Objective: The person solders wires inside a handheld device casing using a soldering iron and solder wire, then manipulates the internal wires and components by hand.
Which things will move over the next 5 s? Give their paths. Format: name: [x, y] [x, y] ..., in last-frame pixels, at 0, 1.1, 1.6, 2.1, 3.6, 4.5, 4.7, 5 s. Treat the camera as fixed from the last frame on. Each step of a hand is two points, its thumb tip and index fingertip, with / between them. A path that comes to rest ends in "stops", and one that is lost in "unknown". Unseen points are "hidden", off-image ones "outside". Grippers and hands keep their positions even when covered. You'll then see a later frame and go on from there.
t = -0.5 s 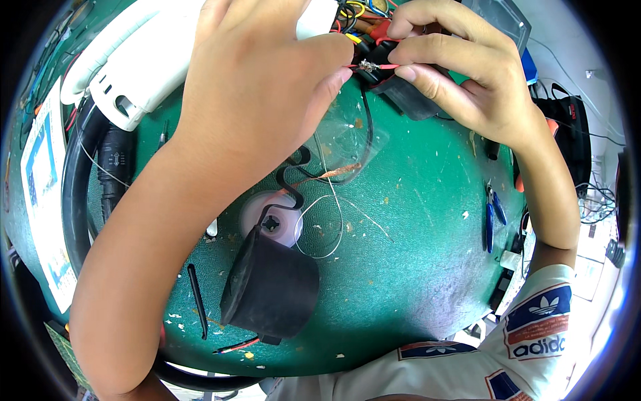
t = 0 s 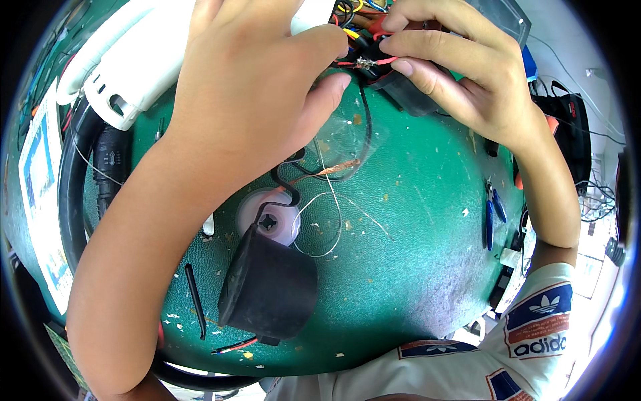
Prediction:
left hand: [323, 62]/[324, 42] [315, 80]/[326, 54] [325, 82]/[341, 52] [331, 81]/[338, 57] [323, 77]/[341, 54] [326, 69]/[331, 55] [319, 65]/[324, 53] [325, 60]/[330, 48]
right hand: [407, 66]/[400, 45] [405, 71]/[389, 38] [406, 70]/[392, 33] [406, 67]/[390, 34] [406, 65]/[394, 37] [413, 54]/[413, 36] stops

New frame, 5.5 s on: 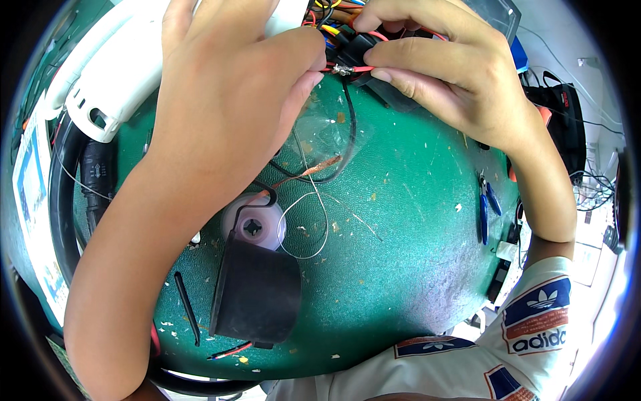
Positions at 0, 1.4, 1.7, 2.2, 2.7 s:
red wire with soldered joint: [344, 70] [334, 37] [330, 32] [325, 48] [341, 28]
left hand: [301, 57]/[304, 43] [287, 40]/[286, 28] [284, 55]/[283, 43] [293, 53]/[290, 28] [294, 41]/[292, 8]
right hand: [387, 76]/[385, 55] [380, 37]/[376, 25] [382, 35]/[375, 23] [382, 59]/[393, 53] [422, 54]/[426, 52]

